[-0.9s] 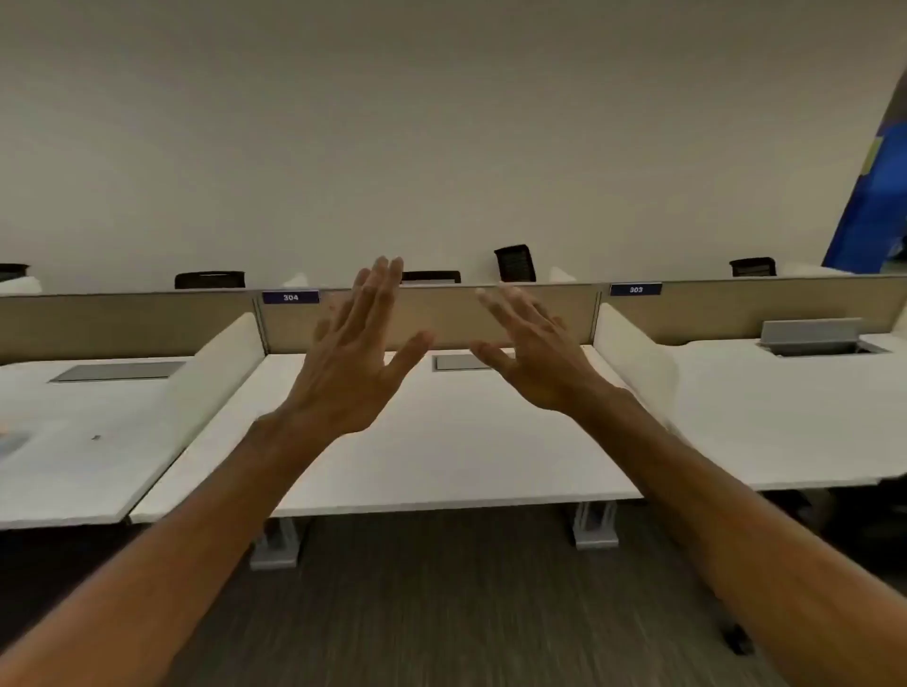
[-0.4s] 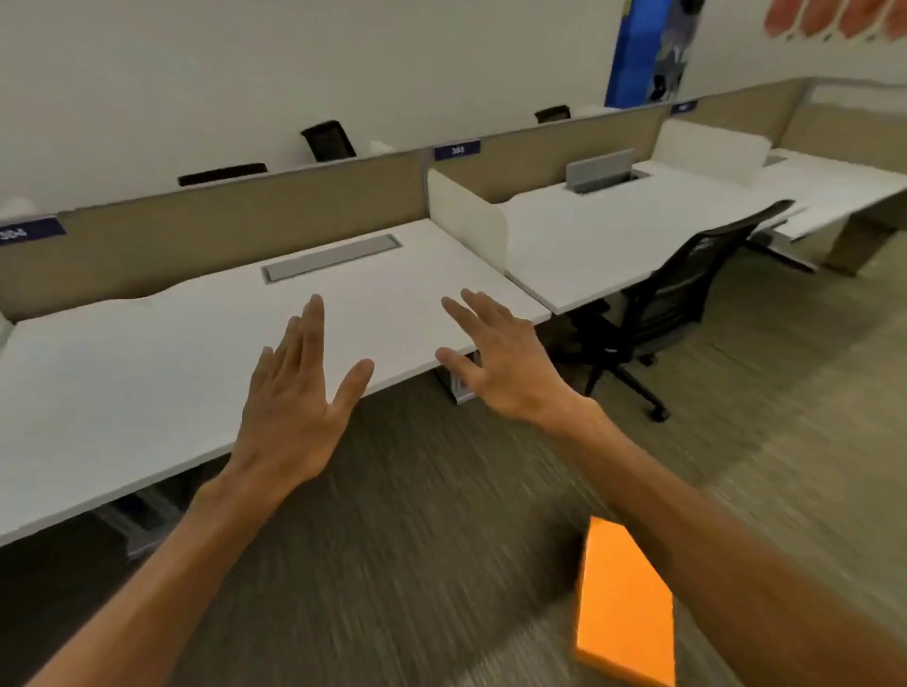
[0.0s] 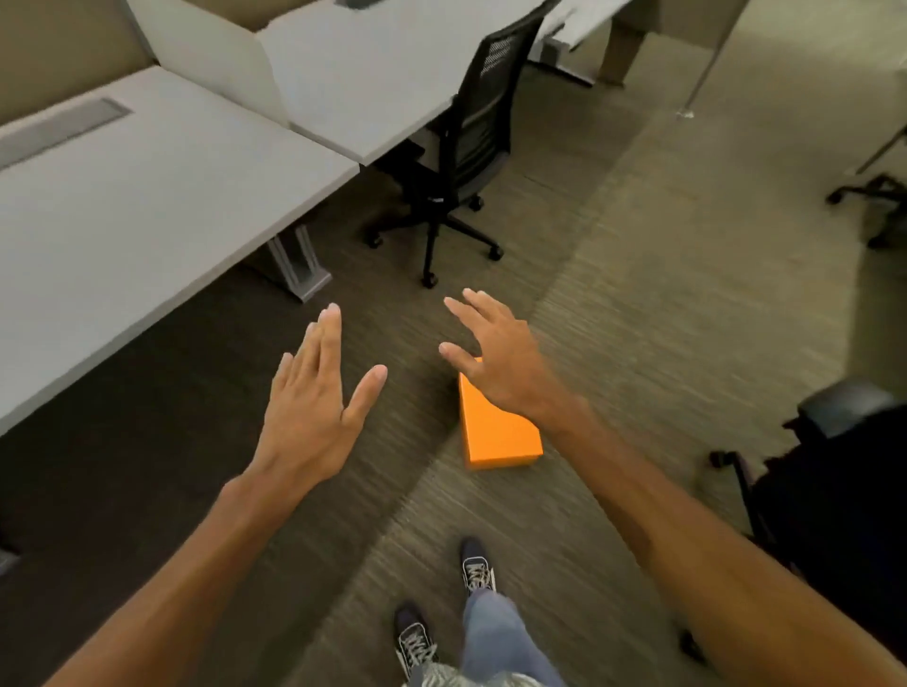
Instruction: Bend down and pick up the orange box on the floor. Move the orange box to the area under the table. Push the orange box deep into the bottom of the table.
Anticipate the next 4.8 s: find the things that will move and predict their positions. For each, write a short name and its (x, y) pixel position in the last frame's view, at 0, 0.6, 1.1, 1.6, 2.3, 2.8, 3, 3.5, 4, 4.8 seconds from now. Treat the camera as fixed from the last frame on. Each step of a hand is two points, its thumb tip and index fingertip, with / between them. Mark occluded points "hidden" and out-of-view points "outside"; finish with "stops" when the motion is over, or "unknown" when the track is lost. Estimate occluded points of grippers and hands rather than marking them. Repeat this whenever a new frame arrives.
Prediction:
orange box: (497, 412) (497, 412) (497, 412) (495, 404) (465, 405) (389, 433) (344, 461) (200, 542) (112, 550) (86, 547)
left hand: (382, 368)/(334, 301) (514, 404)/(482, 376) (500, 431)/(471, 426) (488, 444)/(475, 444) (452, 448)/(444, 445) (385, 489)/(375, 493) (342, 522)/(334, 524) (193, 621)/(187, 622) (105, 624)/(101, 623) (83, 612)/(79, 610)
right hand: (445, 344)/(451, 295) (551, 407)/(558, 394) (533, 433)/(549, 424) (528, 439)/(534, 436) (507, 434)/(513, 431) (444, 447)/(445, 441) (401, 471)/(404, 464) (265, 540)/(271, 529) (176, 538)/(187, 524) (146, 545)/(152, 534)

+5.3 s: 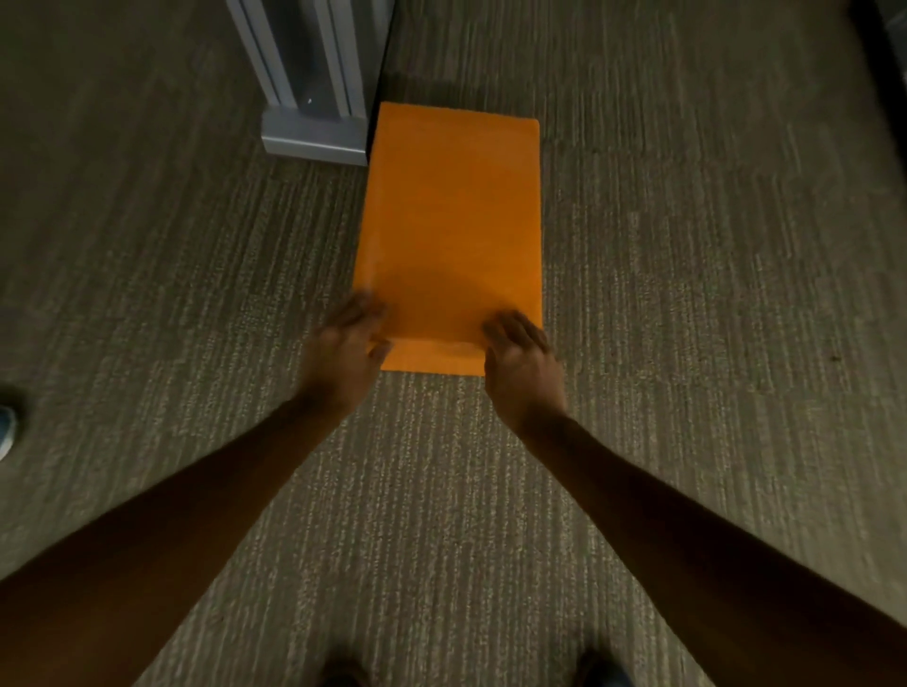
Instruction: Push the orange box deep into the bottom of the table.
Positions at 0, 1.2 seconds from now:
orange box: (452, 229) (442, 126)
left hand: (385, 348)/(382, 305) (383, 195)/(381, 181)
right hand: (492, 352)/(489, 325) (483, 200)/(474, 182)

